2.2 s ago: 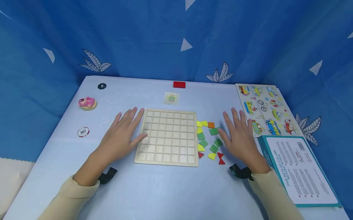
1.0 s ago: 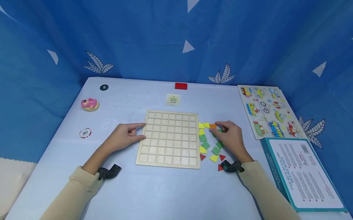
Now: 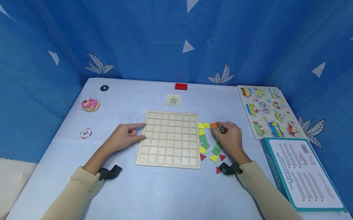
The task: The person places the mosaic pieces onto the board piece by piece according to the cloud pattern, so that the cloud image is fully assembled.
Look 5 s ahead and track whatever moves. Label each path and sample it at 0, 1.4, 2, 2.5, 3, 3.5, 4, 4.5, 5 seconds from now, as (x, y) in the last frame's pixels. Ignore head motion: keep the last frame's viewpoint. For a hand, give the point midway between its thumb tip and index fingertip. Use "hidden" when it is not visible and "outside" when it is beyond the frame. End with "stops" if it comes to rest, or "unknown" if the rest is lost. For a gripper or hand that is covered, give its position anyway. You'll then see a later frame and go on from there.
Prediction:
orange square mosaic piece: (214, 126) (170, 124) stops
right hand: (214, 126) (169, 124) (170, 122) (171, 121) (178, 116) (220, 134) (226, 139) (227, 139) (231, 138)

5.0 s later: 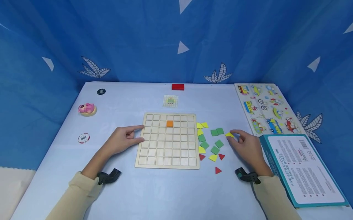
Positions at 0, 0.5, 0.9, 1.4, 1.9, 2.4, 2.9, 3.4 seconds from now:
yellow quarter-circle mosaic piece: (229, 134) (229, 135) (229, 134) (225, 131) (194, 125) (178, 124) stops
right hand: (230, 136) (228, 136) (230, 136) (226, 134) (193, 127) (177, 126) stops

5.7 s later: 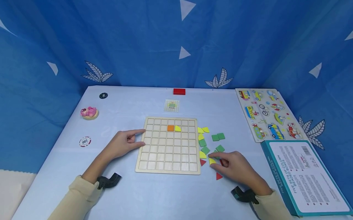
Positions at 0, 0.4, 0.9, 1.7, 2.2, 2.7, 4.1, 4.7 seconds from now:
yellow quarter-circle mosaic piece: (212, 161) (213, 162) (206, 151) (184, 135) stops
right hand: (210, 164) (210, 165) (202, 154) (181, 137) (184, 137) (186, 133) (200, 159) (204, 160)

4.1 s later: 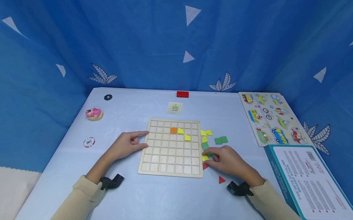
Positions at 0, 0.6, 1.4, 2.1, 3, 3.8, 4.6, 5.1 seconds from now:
yellow quarter-circle mosaic piece: (205, 158) (207, 158) (206, 160) (206, 155) (187, 145) stops
right hand: (203, 161) (207, 163) (206, 164) (206, 158) (188, 147) (192, 144) (210, 133) (210, 134)

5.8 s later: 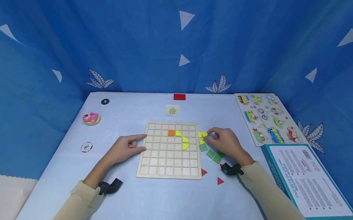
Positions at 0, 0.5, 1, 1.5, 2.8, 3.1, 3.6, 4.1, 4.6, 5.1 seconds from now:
yellow quarter-circle mosaic piece: (205, 134) (178, 137) (165, 134) stops
right hand: (206, 138) (179, 140) (164, 138) (161, 135) (184, 130) (200, 135) (204, 136) (203, 135) (206, 132) (204, 132)

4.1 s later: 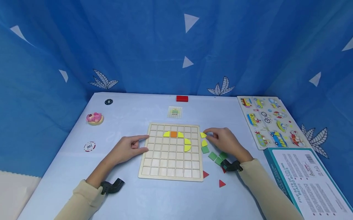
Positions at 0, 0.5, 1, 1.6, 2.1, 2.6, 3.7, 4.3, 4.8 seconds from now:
yellow quarter-circle mosaic piece: (203, 135) (204, 132) (204, 132) (205, 131) (180, 136) (159, 139) stops
right hand: (205, 136) (208, 134) (206, 134) (205, 133) (180, 138) (159, 140) (156, 141) (179, 135) (205, 142)

